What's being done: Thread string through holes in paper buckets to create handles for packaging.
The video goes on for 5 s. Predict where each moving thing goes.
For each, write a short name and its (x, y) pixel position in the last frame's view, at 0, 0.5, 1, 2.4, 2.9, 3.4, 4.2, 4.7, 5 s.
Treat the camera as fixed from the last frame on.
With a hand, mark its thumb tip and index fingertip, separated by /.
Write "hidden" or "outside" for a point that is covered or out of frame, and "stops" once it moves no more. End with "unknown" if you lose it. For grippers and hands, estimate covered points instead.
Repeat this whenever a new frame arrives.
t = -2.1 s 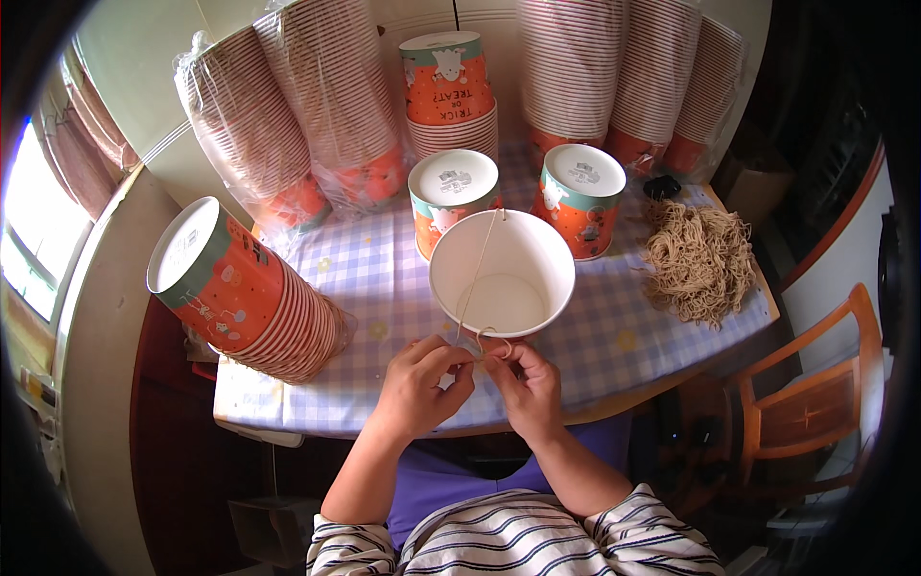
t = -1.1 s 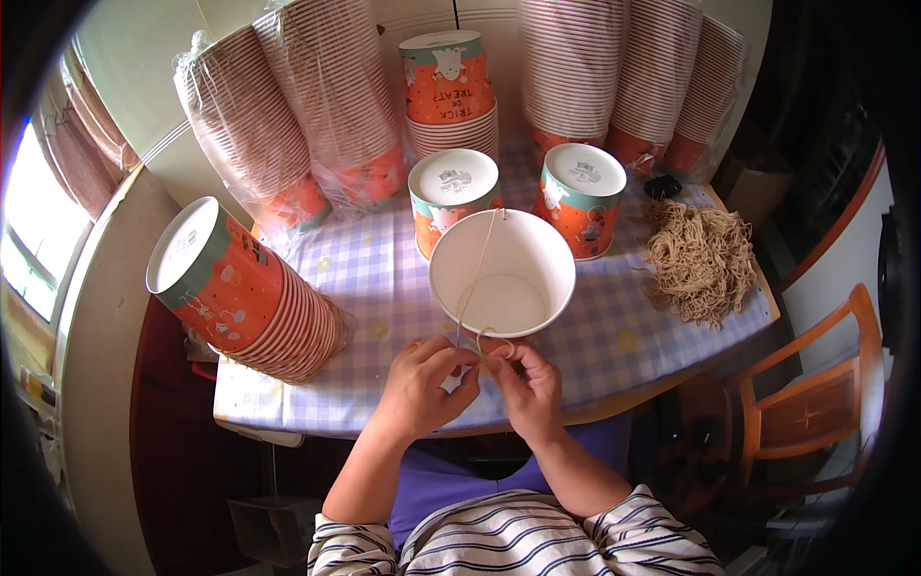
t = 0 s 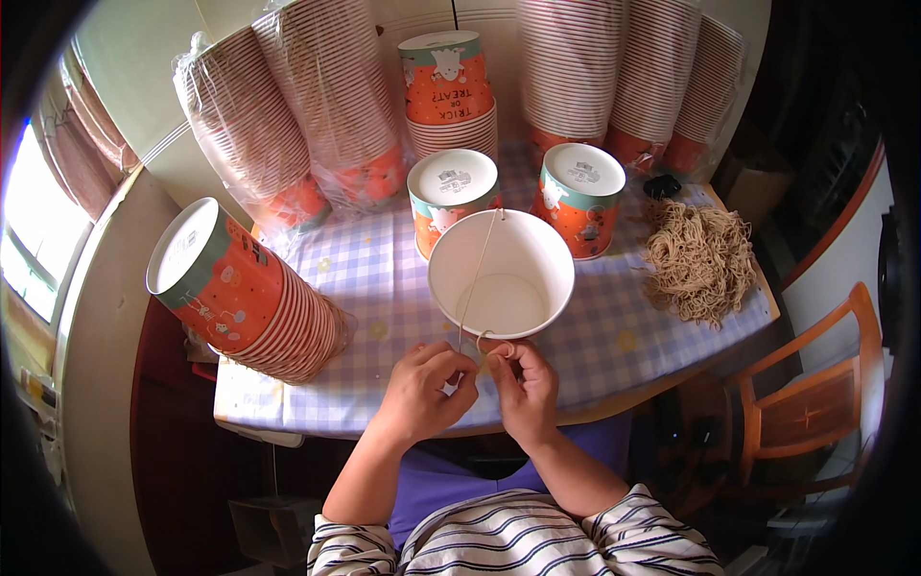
orange Halloween paper bucket: (501, 275) (494, 276) (485, 275) (472, 274) stops
piece of tan twine: (462, 312) (457, 318) (449, 320) (433, 333) (425, 318) (422, 313) (421, 309) stops
left hand: (467, 376)/(469, 371) (451, 384)/(464, 369) (452, 392)/(462, 363) (434, 390)/(436, 384) (470, 382)/(472, 357) (488, 366)/(489, 350) (496, 367)/(500, 358) (497, 370)/(502, 361) (445, 363)/(443, 351)
right hand: (490, 355)/(494, 355) (478, 376)/(477, 367) (464, 369)/(461, 365) (510, 327)/(499, 329) (513, 330)/(496, 336) (506, 344)/(496, 341) (505, 331)/(494, 326) (506, 324)/(495, 323) (540, 302)/(545, 301)

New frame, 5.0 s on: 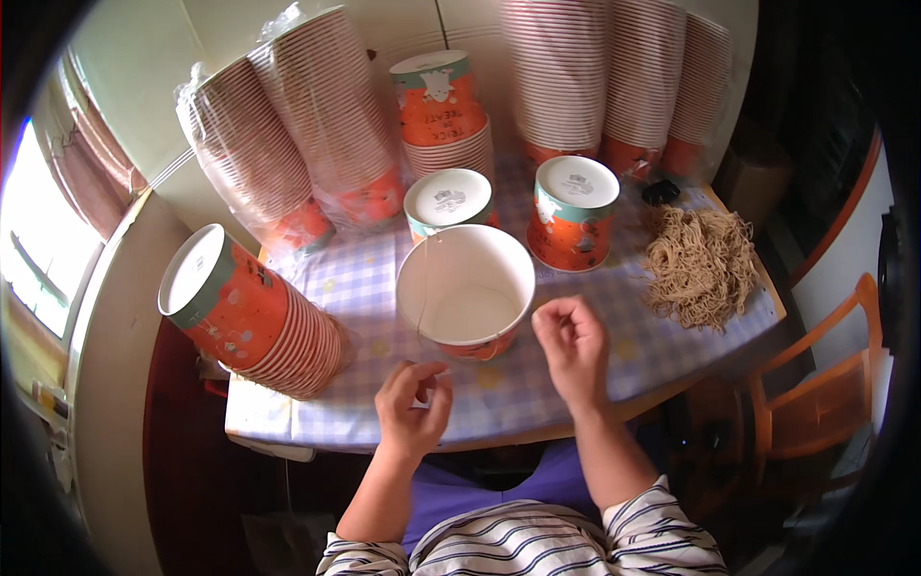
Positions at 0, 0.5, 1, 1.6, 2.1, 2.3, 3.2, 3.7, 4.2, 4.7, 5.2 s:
orange Halloween paper bucket: (466, 289) (472, 292) (467, 294) (459, 292) (456, 292) (453, 293) (458, 292) (458, 291) (457, 292) (481, 300) (433, 315)
piece of tan twine: (419, 323) (445, 275) hidden hidden hidden hidden hidden hidden hidden hidden hidden
left hand: (443, 379)/(441, 368) (419, 353)/(420, 322) (437, 352)/(442, 334) (451, 357)/(453, 330) (480, 351)/(479, 341) (468, 356)/(476, 340) (474, 352)/(478, 337) (484, 363)/(495, 330) (478, 354)/(488, 329) (424, 356)/(441, 352) (454, 352)/(457, 328)
right hand: (535, 317)/(541, 316) (454, 288)/(452, 285) (554, 289)/(554, 284) (519, 353)/(529, 335) (494, 360)/(502, 351) (487, 364)/(493, 350) (484, 357)/(484, 356) (486, 359)/(483, 355) (486, 359)/(483, 355) (562, 313)/(558, 313) (492, 371)/(492, 364)

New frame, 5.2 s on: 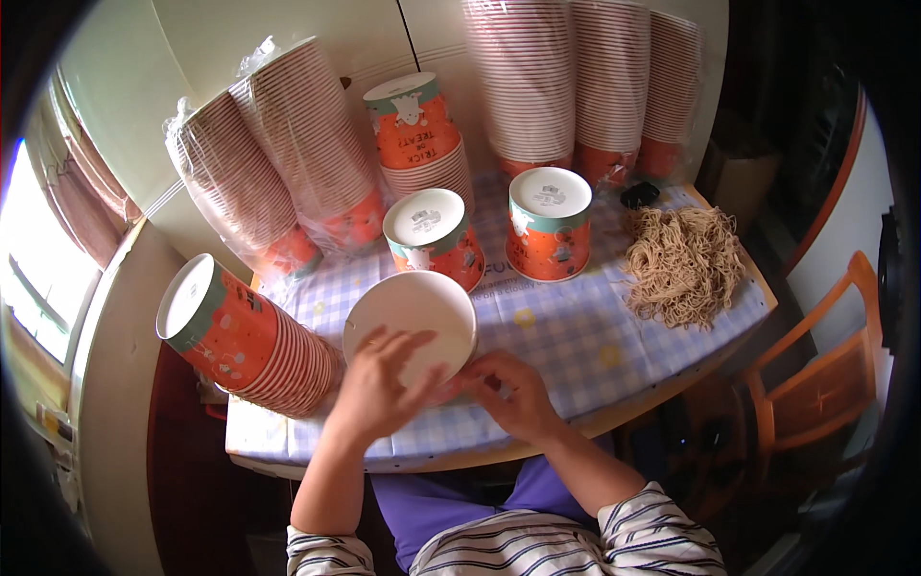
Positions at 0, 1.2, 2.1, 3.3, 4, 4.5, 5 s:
orange Halloween paper bucket: (410, 331) (410, 324) (471, 314) (458, 313) (460, 309) (470, 310) (468, 309)
left hand: (431, 364)/(434, 342) (457, 359)/(452, 349) (394, 364)/(400, 329) (475, 376)/(474, 370) (468, 372)/(473, 361) (475, 374)/(484, 361) (476, 373)/(485, 362)
right hand: (471, 382)/(471, 375) (461, 360)/(467, 354) (548, 310)/(538, 302) (490, 390)/(491, 384) (491, 383)/(492, 380) stops

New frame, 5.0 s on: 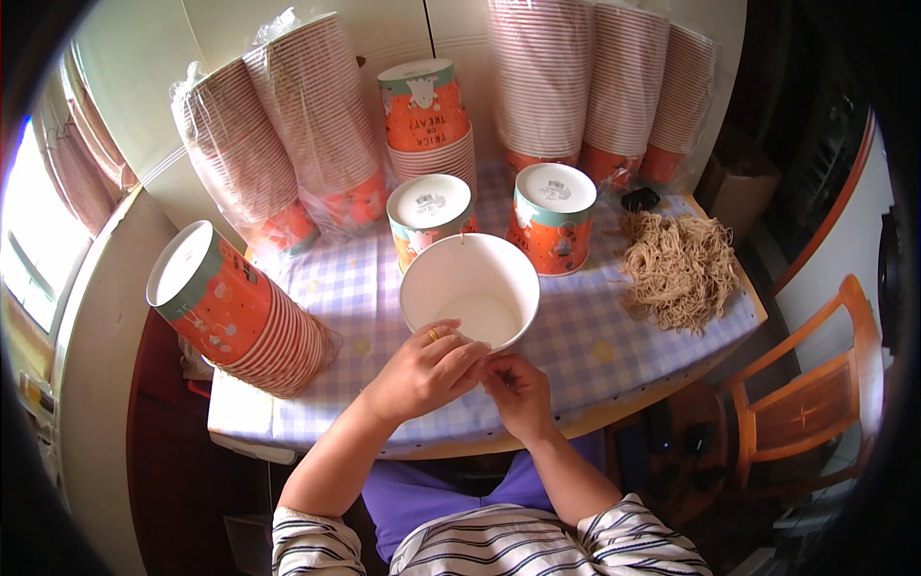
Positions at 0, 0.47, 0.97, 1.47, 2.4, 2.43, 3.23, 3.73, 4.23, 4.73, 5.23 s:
orange Halloween paper bucket: (469, 295) (469, 293) (467, 295) (433, 215) (196, 286) (197, 288) (197, 292) (200, 291) stops
piece of tan twine: hidden hidden hidden (468, 181) (209, 335) (210, 336) (209, 343) (215, 342) (214, 329) hidden hidden
orange Halloween paper bucket: (432, 216) (432, 216) (432, 216) (432, 216) (432, 216) (432, 216) (432, 216) (432, 216) (432, 216) (432, 216) (462, 226)
left hand: (474, 360)/(486, 348) (508, 358)/(506, 342) (453, 365)/(462, 353) (380, 363)/(366, 344) (477, 327)/(476, 320) (477, 326)/(475, 320) (478, 327)/(479, 321) (475, 327)/(476, 321) (470, 326)/(471, 320) (449, 329)/(451, 320) (388, 303)/(377, 289)
right hand: (479, 371)/(483, 368) (485, 384)/(485, 378) (541, 330)/(548, 323) (527, 267)/(536, 255) (223, 209)/(221, 214) (224, 212)/(222, 217) (224, 228)/(225, 228) (232, 236)/(231, 238) (266, 232)/(244, 218) (472, 266)/(479, 233) (525, 218)/(525, 222)

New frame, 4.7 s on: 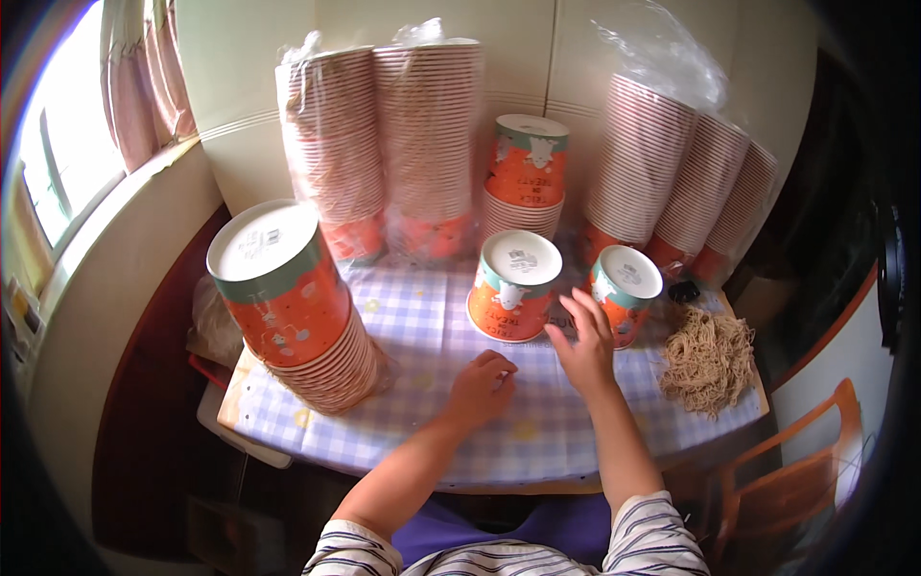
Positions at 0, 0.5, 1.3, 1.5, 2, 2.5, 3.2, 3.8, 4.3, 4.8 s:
orange Halloween paper bucket: (514, 285) (550, 287) (565, 326) (558, 329) (544, 342) (542, 342) (533, 346) stops
left hand: (509, 379)/(513, 371) (457, 343)/(450, 326) (496, 324)/(503, 313) (492, 326)/(497, 315) (392, 422)/(384, 412) (393, 400)/(384, 397) (383, 386)/(378, 379) (390, 403)/(374, 383) (393, 415)/(384, 391) (392, 473)/(384, 481)
right hand: (549, 327)/(565, 299) (605, 294)/(602, 296) (581, 324)/(569, 315) (576, 322)/(568, 312) (574, 343)/(573, 327) (576, 341)/(571, 328) (566, 347)/(563, 332) (566, 344)/(559, 333) (572, 338)/(560, 330) (573, 339)/(563, 331)

